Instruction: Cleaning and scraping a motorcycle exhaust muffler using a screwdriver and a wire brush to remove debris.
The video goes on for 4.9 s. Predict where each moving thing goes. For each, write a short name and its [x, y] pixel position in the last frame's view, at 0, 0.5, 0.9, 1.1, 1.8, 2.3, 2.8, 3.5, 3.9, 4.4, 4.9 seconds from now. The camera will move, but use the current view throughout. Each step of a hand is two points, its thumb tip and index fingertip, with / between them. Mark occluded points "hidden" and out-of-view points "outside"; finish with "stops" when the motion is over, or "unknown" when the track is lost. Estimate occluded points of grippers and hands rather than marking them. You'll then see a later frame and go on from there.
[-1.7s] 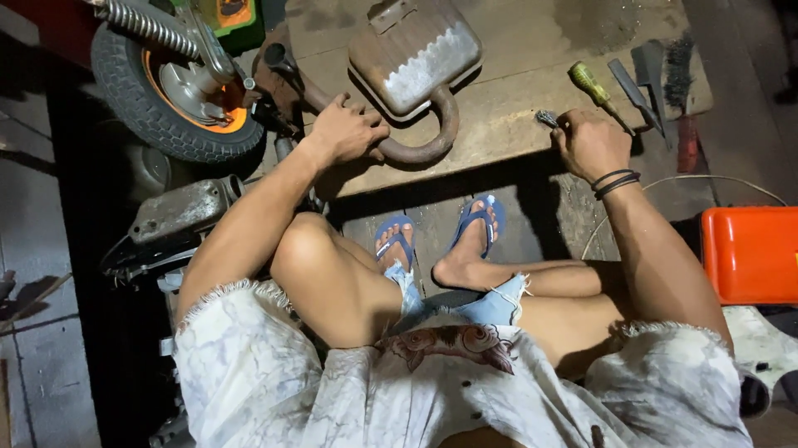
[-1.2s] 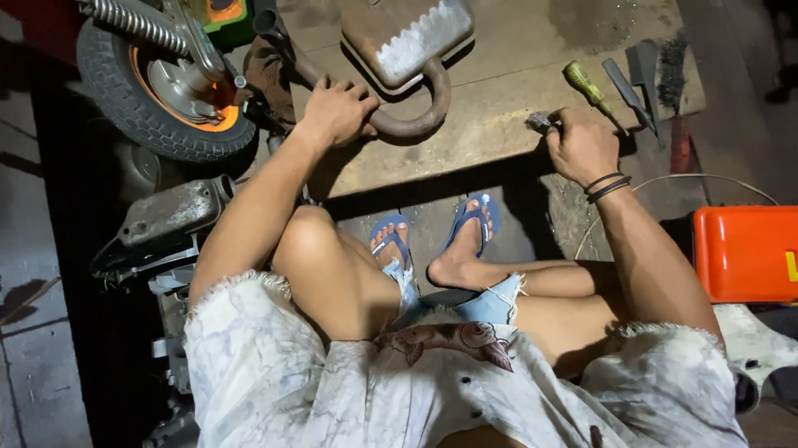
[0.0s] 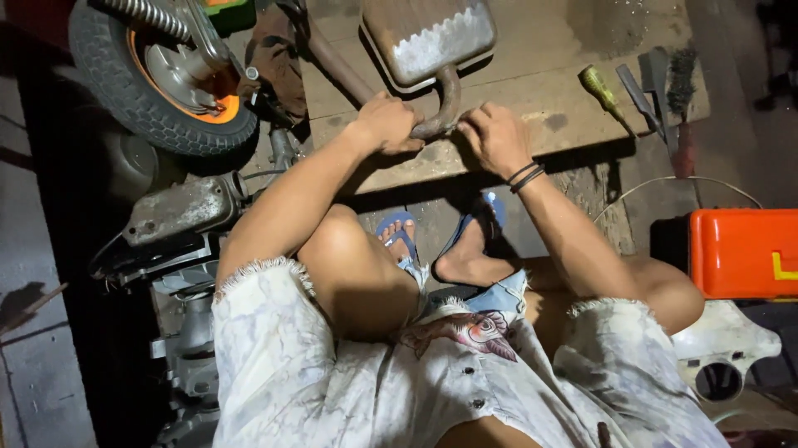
small metal scraping tool: [459, 124] [477, 106] [455, 123] [471, 108] [454, 117] [443, 123] [450, 103] [464, 96] [457, 89] [470, 73] [478, 68]
left hand: [422, 146]/[404, 134] [414, 147]/[397, 133] [412, 146]/[397, 131] [405, 146]/[394, 131] [412, 143]/[391, 131] [406, 142]/[391, 134] [406, 143]/[392, 132] [415, 144]/[404, 129] [388, 146]/[410, 123] [427, 153]/[416, 128] [428, 153]/[415, 132]
right hand: [460, 126]/[465, 121] [479, 98]/[485, 97] [453, 127]/[456, 118] [473, 111]/[479, 105] [456, 117]/[463, 111] [448, 125]/[456, 118] [456, 105]/[464, 95] [468, 95]/[480, 95] [476, 101]/[456, 83] [477, 79]/[476, 70] [495, 71]/[492, 63]

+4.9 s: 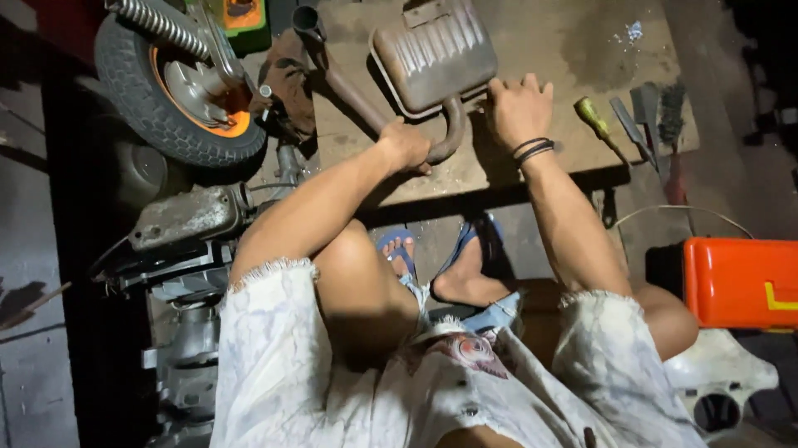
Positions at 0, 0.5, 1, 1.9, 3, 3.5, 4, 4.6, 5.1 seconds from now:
rusty exhaust muffler with curved pipe: [434, 59] [438, 58] [445, 54] [443, 53] [443, 63] [444, 60] [443, 61] [443, 67] [445, 72]
small metal scraping tool: [484, 96] [485, 96] [483, 104] [479, 117] [498, 118] [492, 119] [487, 120] [512, 121] [533, 122]
left hand: [432, 174]/[421, 154] [439, 170]/[422, 159] [446, 152]/[436, 146] [439, 155]/[430, 150] [448, 151]/[446, 150] [444, 149]/[440, 149] [444, 155]/[441, 157] [442, 155]/[440, 151] [442, 160]/[445, 147]
right hand: [499, 100]/[497, 92] [484, 97]/[488, 91] [477, 121]/[486, 114] [486, 120]/[491, 113] [497, 113]/[507, 110] [506, 114]/[510, 114] [490, 124]/[501, 121] [488, 136]/[491, 122] [480, 146]/[487, 128]

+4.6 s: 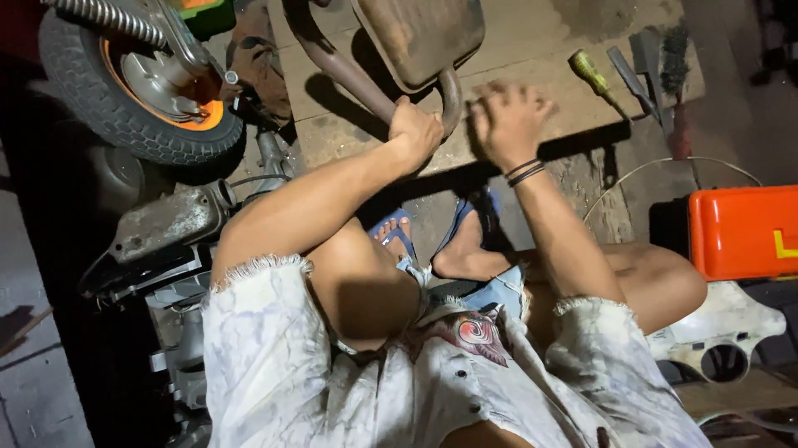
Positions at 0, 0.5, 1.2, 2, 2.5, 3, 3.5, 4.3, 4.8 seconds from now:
rusty exhaust muffler with curved pipe: [420, 31] [422, 36] [410, 30] [402, 25] [399, 29] [393, 26] [391, 17] stops
small metal scraping tool: [500, 86] [522, 84] [522, 84] [515, 86] [512, 80] [455, 102] [446, 90] [461, 79] [442, 88]
left hand: [428, 130]/[426, 125] [429, 135]/[430, 120] [425, 129]/[422, 129] [430, 144]/[406, 122] [419, 139]/[408, 118] [423, 123]/[406, 103] [423, 123]/[408, 105] [422, 122]/[402, 102] [422, 124]/[400, 106]
right hand: [474, 105]/[477, 89] [467, 116]/[474, 96] [464, 136]/[454, 116] [518, 96]/[527, 88] [508, 88]/[517, 84] [460, 103]/[460, 103] [445, 93]/[452, 90] [462, 74]/[466, 80] [443, 86]/[450, 89]

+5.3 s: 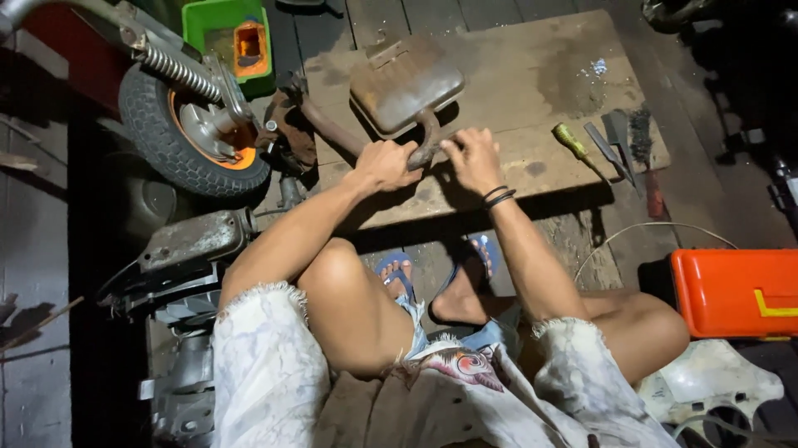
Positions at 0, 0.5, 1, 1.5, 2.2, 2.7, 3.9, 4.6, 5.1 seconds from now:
small metal scraping tool: [444, 146] [457, 140] [432, 151] [446, 142] [446, 140] [451, 135] [448, 139] [446, 138] [471, 139]
right hand: [442, 144]/[451, 147] [457, 140]/[464, 141] [432, 147]/[444, 149] [444, 141]/[456, 143] [447, 139]/[456, 138] [450, 132]/[460, 134] [450, 138]/[458, 139] [446, 139]/[455, 140] [470, 138]/[475, 143]

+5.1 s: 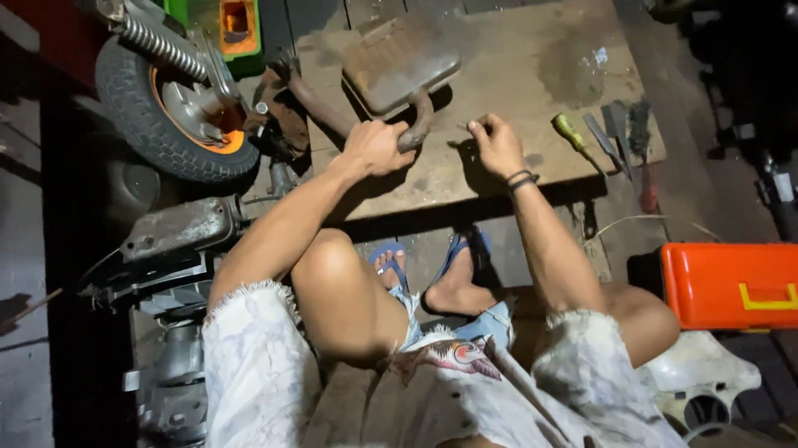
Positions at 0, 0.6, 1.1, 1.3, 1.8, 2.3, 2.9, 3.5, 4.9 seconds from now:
small metal scraping tool: [471, 126] [453, 126] [450, 123] [436, 118] [449, 96] [450, 109] [438, 115] [431, 115] [463, 117]
left hand: [414, 155]/[400, 140] [415, 148]/[397, 135] [416, 144]/[395, 132] [414, 144]/[395, 133] [411, 135]/[398, 116] [413, 142]/[394, 129] [418, 145]/[394, 133] [419, 141]/[394, 132] [413, 139]/[392, 128]
right hand: [470, 125]/[475, 129] [454, 127]/[458, 126] [449, 124]/[456, 124] [435, 120]/[439, 127] [451, 96]/[470, 115] [449, 108]/[455, 116] [436, 115]/[441, 113] [434, 119]/[435, 114] [465, 121]/[468, 119]

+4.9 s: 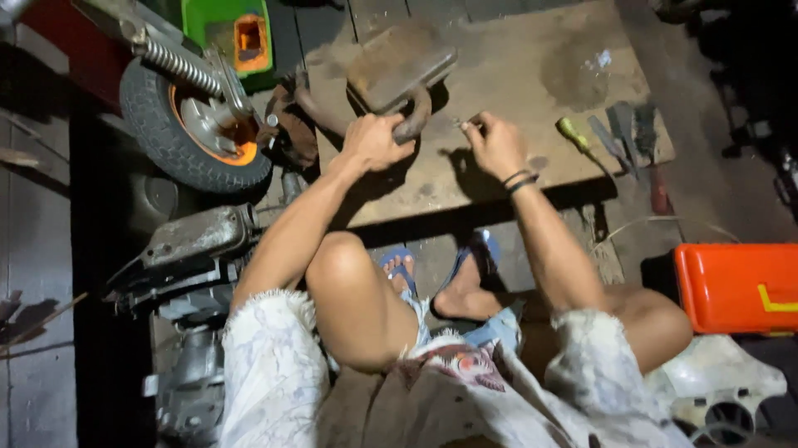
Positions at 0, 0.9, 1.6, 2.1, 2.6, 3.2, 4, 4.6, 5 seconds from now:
small metal scraping tool: [465, 123] [449, 125] [426, 130] [425, 132] [426, 129] [417, 135] [443, 127] [424, 140] [434, 137]
right hand: [467, 127]/[470, 125] [449, 129]/[454, 128] [428, 132]/[431, 130] [427, 134]/[435, 133] [429, 131]/[438, 126] [418, 132]/[426, 132] [446, 132]/[452, 130] [427, 142]/[436, 142] [434, 138]/[445, 140]

